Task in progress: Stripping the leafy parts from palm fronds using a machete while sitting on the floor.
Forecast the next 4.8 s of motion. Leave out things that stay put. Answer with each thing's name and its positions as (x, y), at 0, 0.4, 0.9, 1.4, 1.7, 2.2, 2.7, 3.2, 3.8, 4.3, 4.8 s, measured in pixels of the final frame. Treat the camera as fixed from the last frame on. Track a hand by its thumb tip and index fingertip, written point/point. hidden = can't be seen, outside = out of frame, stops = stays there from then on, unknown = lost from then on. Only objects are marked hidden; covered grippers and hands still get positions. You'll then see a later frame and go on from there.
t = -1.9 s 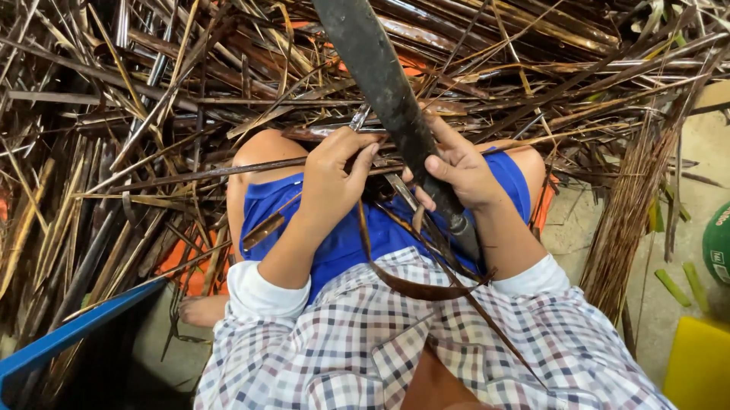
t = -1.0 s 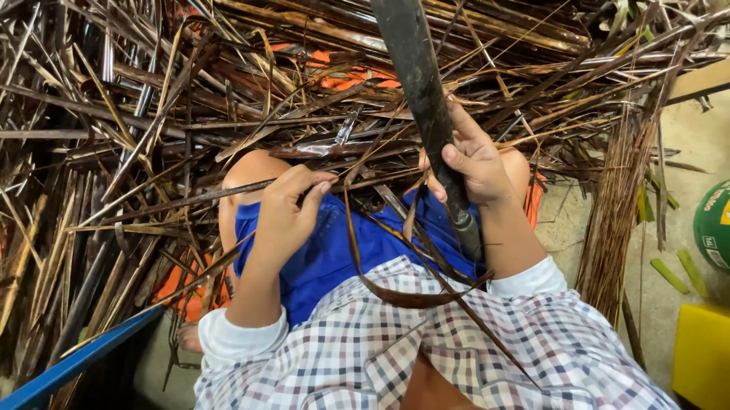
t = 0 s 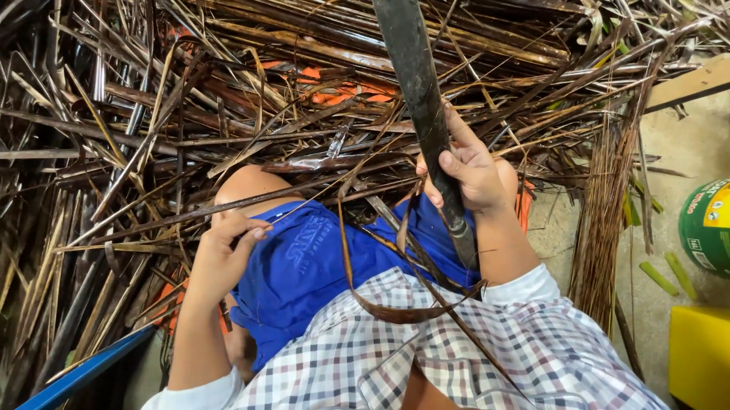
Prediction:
machete with dark blade: (423, 100) (424, 99) (419, 100) (436, 98) (429, 100) (442, 97) (441, 98) (450, 96) (450, 96) (476, 89) (490, 88)
thin palm leaflet midrib: (325, 190) (318, 193) (318, 194) (319, 193) (320, 193) (320, 192) (318, 195) (317, 194) (308, 188) (309, 177) (289, 167)
left hand: (264, 231)/(272, 227) (240, 237)/(251, 236) (226, 239)/(235, 236) (216, 245)/(224, 245) (213, 249)/(221, 248) (200, 256)/(209, 255) (192, 259)/(201, 259) (184, 270)/(192, 269) (153, 271)/(161, 266) (133, 273)/(141, 268) (87, 248)/(89, 246)
right hand: (439, 158)/(443, 105) (439, 158)/(445, 104) (436, 159)/(441, 105) (446, 153)/(454, 101) (443, 155)/(453, 101) (453, 149)/(462, 97) (453, 149)/(461, 97) (458, 145)/(465, 91) (458, 146)/(465, 93) (474, 137)/(489, 83) (483, 135)/(514, 78)

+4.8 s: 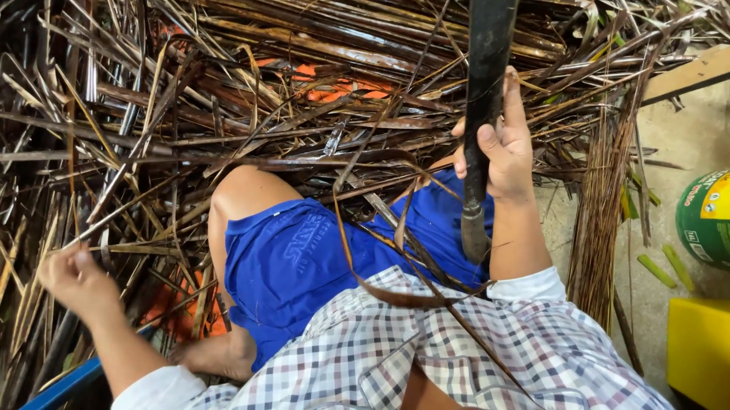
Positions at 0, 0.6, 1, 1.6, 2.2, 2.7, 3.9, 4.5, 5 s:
machete with dark blade: (485, 82) (377, 118) (370, 118) (374, 123) (356, 135) (373, 127) (373, 126) (337, 178) (346, 156)
thin palm leaflet midrib: (285, 165) (310, 113) (347, 136) (350, 145) (349, 168) (356, 169) (320, 166) (309, 183) (316, 167)
left hand: (83, 250)/(85, 248) (217, 157)/(219, 152) (286, 158)/(291, 153) (340, 166)/(342, 149) (355, 171)/(358, 171) (347, 175)/(353, 176) (308, 175)/(315, 176) (297, 181)/(311, 169) (305, 174)/(314, 176)
right hand: (479, 129)/(509, 72) (415, 184)/(404, 120) (406, 179)/(407, 110) (406, 174)/(396, 128) (398, 192)/(386, 141) (408, 179)/(396, 135) (403, 173)/(397, 114) (377, 212)/(356, 154) (383, 195)/(366, 136)

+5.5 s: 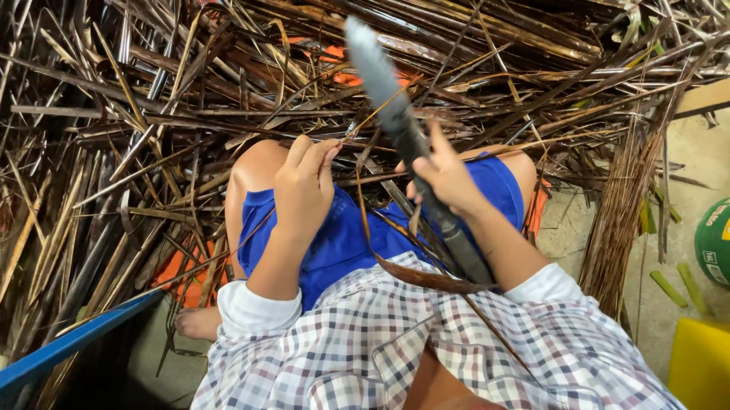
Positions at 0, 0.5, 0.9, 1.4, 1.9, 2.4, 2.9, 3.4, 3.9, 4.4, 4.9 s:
machete with dark blade: (414, 148) (419, 198) stops
thin palm leaflet midrib: (342, 141) (354, 163) (330, 157) (619, 228) hidden hidden hidden hidden hidden hidden hidden
long brown palm leaflet: hidden hidden hidden hidden hidden hidden (451, 45) outside (382, 34) (346, 66) (340, 76)
left hand: (336, 147)/(338, 145) (349, 168)/(347, 168) (388, 183)/(392, 175) (255, 140)/(263, 136) (296, 125)/(292, 129) (315, 136)/(301, 137) (315, 163)/(303, 163) (304, 182)/(307, 159) (380, 148)/(377, 126) (336, 128)/(349, 117) (336, 128)/(343, 124)
right hand: (417, 160)/(434, 118) (419, 168)/(428, 166) (420, 182)/(401, 163) (629, 272)/(638, 251) (634, 263)/(652, 260) (431, 65)/(418, 58) (439, 61)/(440, 53) outside (369, 125)/(379, 115) (412, 154)/(428, 143) (407, 175)/(422, 141)

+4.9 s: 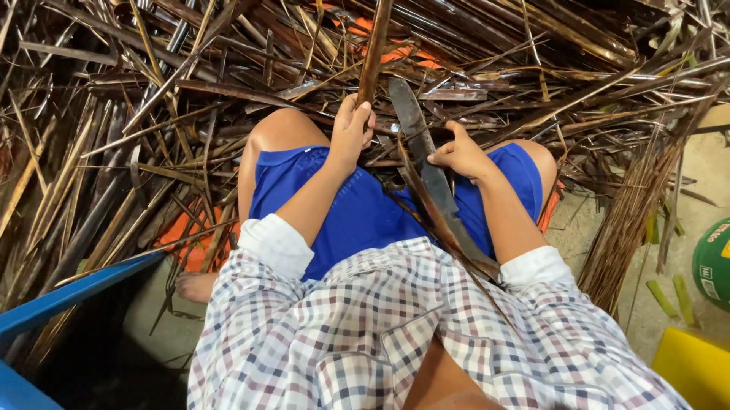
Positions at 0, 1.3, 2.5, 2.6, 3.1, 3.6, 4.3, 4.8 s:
machete with dark blade: (436, 182) (392, 132) (484, 122) (484, 123) (364, 151) (364, 143) (394, 118) (373, 130)
long brown palm leaflet: (376, 48) (410, 49) (164, 30) (170, 31) (477, 59) (489, 67) (468, 68) (455, 70)
curled brown leaf strip: (433, 216) (408, 180) hidden hidden hidden hidden hidden hidden
left hand: (365, 103)/(372, 99) (361, 112)/(379, 123) (175, 58)/(179, 53) (175, 59)/(185, 50) (392, 144)/(394, 144) (390, 148)/(393, 148) (404, 147)/(411, 145) (390, 147)/(391, 156)
right hand: (428, 160)/(447, 127) (416, 164)/(417, 108) (489, 144)/(489, 132) (493, 152)/(490, 138) (415, 191)/(412, 122) (408, 182)/(395, 125) (423, 159)/(413, 107) (412, 170)/(398, 124)

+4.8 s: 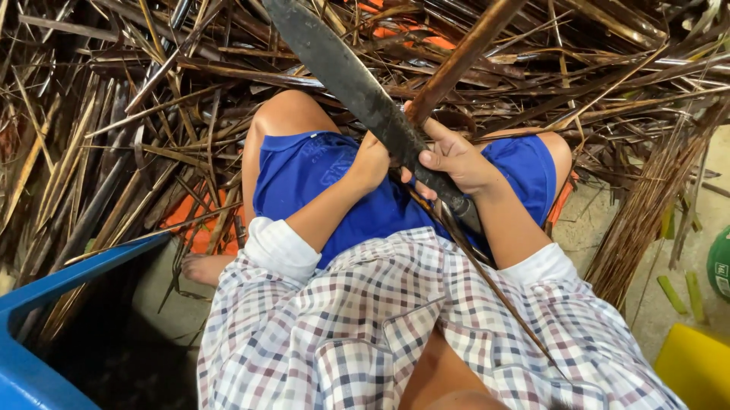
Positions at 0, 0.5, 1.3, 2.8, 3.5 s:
machete with dark blade: (381, 114) (396, 108) (386, 115) (395, 114) (404, 103)
long brown palm leaflet: (470, 50) (452, 29) (465, 20) (464, 18) (555, 36)
left hand: (398, 132)/(398, 141) (401, 143)/(413, 104) (405, 130)/(401, 133) (408, 141)/(411, 123) (403, 129)/(421, 115)
right hand: (420, 158)/(407, 108) (431, 152)/(420, 103) (425, 163)/(419, 109) (433, 163)/(429, 109) (435, 152)/(430, 108)

